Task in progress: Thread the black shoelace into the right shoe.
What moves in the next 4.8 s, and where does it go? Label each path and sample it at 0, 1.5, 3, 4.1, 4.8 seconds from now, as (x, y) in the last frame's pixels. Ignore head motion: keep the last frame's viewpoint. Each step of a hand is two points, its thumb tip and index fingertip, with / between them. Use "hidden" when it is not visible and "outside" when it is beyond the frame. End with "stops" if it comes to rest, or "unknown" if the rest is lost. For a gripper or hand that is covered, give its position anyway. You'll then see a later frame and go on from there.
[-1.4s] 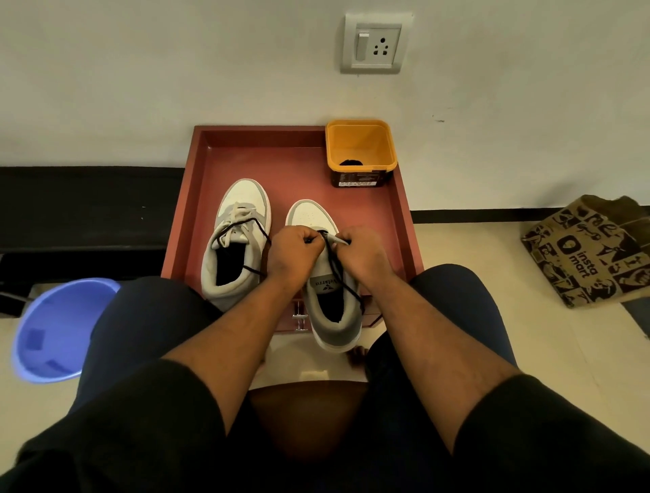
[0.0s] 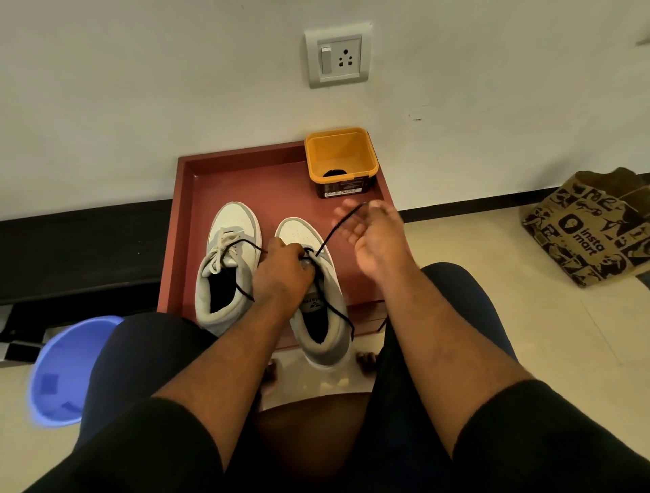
black shoelace: (323, 246) (317, 254) (318, 277) (302, 271) (306, 267)
left hand: (308, 259)/(302, 251) (296, 278)/(281, 257) (305, 308)/(305, 289) (291, 285)/(294, 283) (286, 276)/(289, 282)
right hand: (367, 209)/(364, 203) (339, 240)/(331, 220) (320, 285)/(315, 269) (307, 265)/(304, 260) (304, 278)/(298, 249)

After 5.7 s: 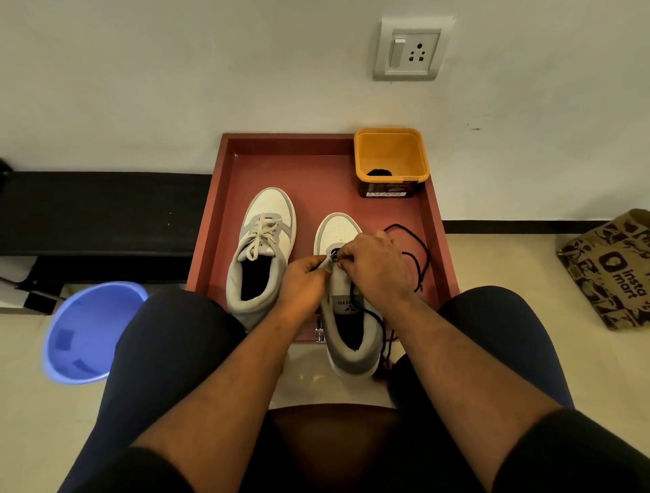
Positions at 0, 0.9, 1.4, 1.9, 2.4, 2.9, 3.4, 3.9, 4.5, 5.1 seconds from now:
black shoelace: (343, 256) (335, 258) (337, 260) (341, 260) (348, 255) (350, 252) (365, 246) (360, 242) (355, 247) (362, 243)
left hand: (329, 268)/(342, 268) (247, 223)/(251, 216) (269, 232)/(263, 197) (253, 216)/(258, 210) (318, 249)/(318, 257) (304, 250)/(297, 257) (338, 205)/(345, 194) (299, 221)/(311, 216) (307, 222)/(313, 218) (362, 250)/(369, 226)
right hand: (341, 252)/(335, 252) (355, 256)/(347, 244) (342, 266)/(344, 252) (365, 258)/(356, 245) (375, 252)/(371, 251) (386, 249)/(380, 245) (390, 234)/(350, 249) (386, 243)/(384, 244) (381, 249)/(381, 242) (371, 247)/(370, 241)

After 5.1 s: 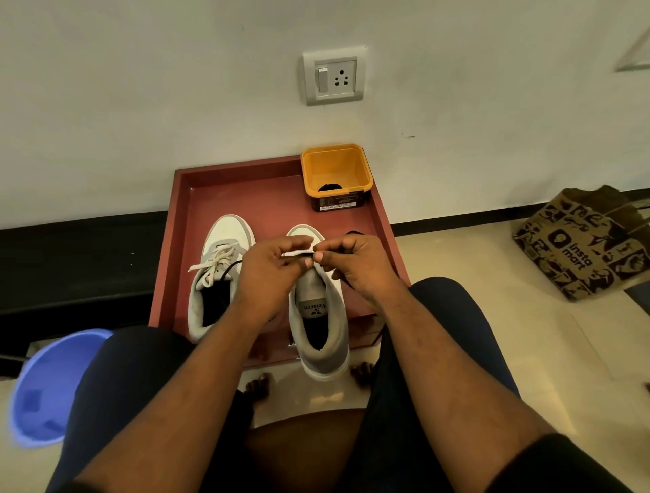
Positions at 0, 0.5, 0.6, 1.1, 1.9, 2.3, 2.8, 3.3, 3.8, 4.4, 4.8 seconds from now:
black shoelace: (308, 255) (315, 262) (314, 262) (314, 263) (320, 266) (328, 261) (329, 255) (324, 265) (337, 269) (329, 268) (310, 256)
white and grey sneaker with black lace: (316, 302) (315, 302) (316, 302) (317, 301) (307, 301) (307, 301) (309, 301) (307, 302) (307, 301) (301, 300) (298, 301)
left hand: (308, 261)/(311, 239) (301, 263)/(308, 263) (307, 265)/(311, 267) (309, 270)/(312, 280) (303, 270)/(310, 249) (303, 265)/(307, 253) (302, 264)/(308, 258) (302, 268)/(309, 257) (300, 271)/(309, 257) (291, 294)/(286, 262) (295, 274)/(293, 256)
right hand: (317, 257)/(316, 252) (315, 273)/(322, 272) (316, 275)/(319, 272) (327, 275)/(317, 273) (325, 261)/(318, 264) (367, 206)/(361, 208) (349, 216)/(344, 210) (322, 274)/(317, 270) (358, 233)/(355, 242) (354, 274)/(352, 272) (332, 231)/(326, 231)

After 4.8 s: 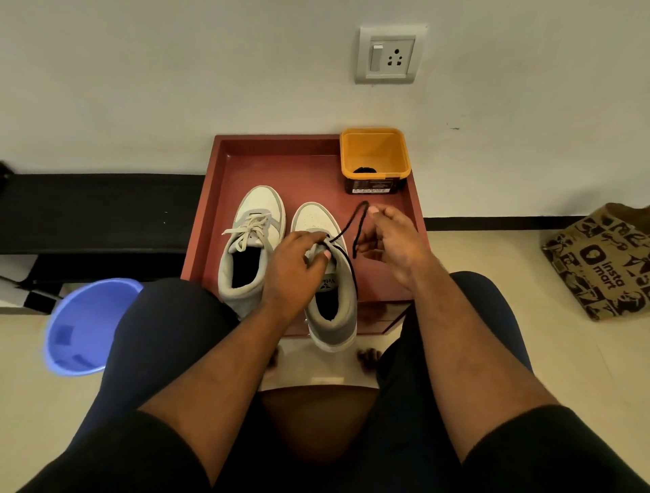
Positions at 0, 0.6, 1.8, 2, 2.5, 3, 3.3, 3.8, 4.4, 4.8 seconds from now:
black shoelace: (343, 234) (333, 243) (322, 246) (322, 256) (326, 243) (329, 252) (331, 253) (325, 254) (317, 260) (315, 255)
white and grey sneaker with black lace: (326, 276) (322, 278) (322, 278) (322, 278) (324, 276) (331, 286) (333, 288) (335, 287) stops
left hand: (327, 249)/(327, 232) (349, 258)/(369, 273) (314, 265)/(314, 271) (309, 266)/(309, 275) (315, 268)/(311, 247) (308, 276)/(325, 257) (313, 278)/(326, 260) (288, 246)/(295, 243) (292, 248)/(299, 226) (227, 223)/(235, 219)
right hand: (369, 212)/(362, 211) (344, 228)/(339, 223) (321, 269)/(312, 254) (328, 272)/(319, 249) (335, 248)/(332, 243) (331, 256)/(330, 268) (327, 260)/(327, 274) (334, 258)/(329, 252) (338, 262)/(354, 229) (351, 258)/(365, 254)

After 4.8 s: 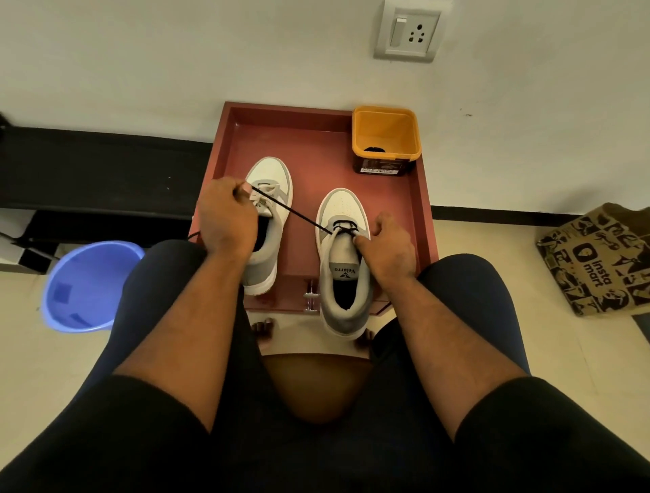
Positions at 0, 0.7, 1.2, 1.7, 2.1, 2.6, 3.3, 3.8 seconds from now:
black shoelace: (323, 228) (321, 215) (325, 220) (340, 220) (344, 226) (346, 224) (345, 227) (336, 231)
left hand: (238, 188)/(246, 186) (307, 189)/(316, 171) (278, 200)/(281, 190) (292, 201)/(300, 207) (343, 239)/(345, 222) (344, 234)/(348, 227) (343, 233)/(345, 230) (343, 243)/(347, 240)
right hand: (358, 234)/(372, 231) (307, 247)/(303, 224) (355, 224)/(353, 222) (369, 222)/(365, 217) (349, 234)/(349, 230) (349, 230)/(351, 226) (355, 235)/(354, 237) (357, 242)/(352, 242)

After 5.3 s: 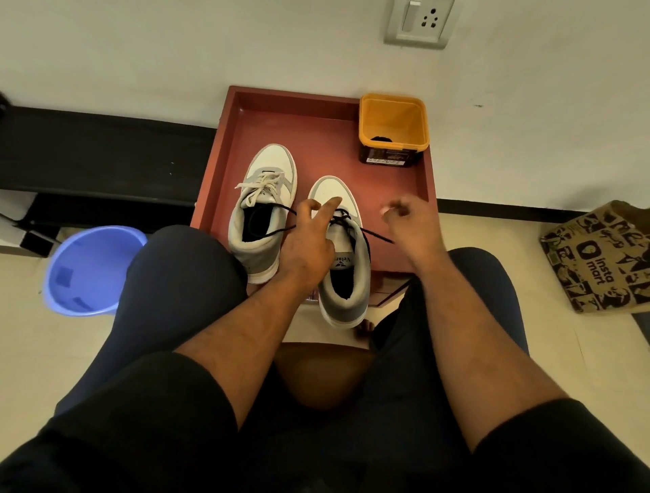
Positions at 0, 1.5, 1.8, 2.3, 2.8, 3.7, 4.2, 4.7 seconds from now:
black shoelace: (350, 224) (358, 236) (361, 241) (353, 232) (363, 227) (342, 223) (341, 232) (341, 226)
left hand: (321, 243)/(338, 198) (316, 240)/(333, 204) (319, 237)/(327, 200) (328, 234)/(327, 200) (371, 225)/(379, 233) (306, 235)/(310, 228) (306, 238)/(309, 235) (318, 239)/(315, 225)
right hand: (387, 209)/(379, 206) (366, 250)/(365, 256) (378, 245)/(384, 207) (367, 232)/(366, 212) (373, 205)/(372, 181) (369, 218)/(367, 212) (348, 216)/(345, 219) (336, 240)/(331, 209)

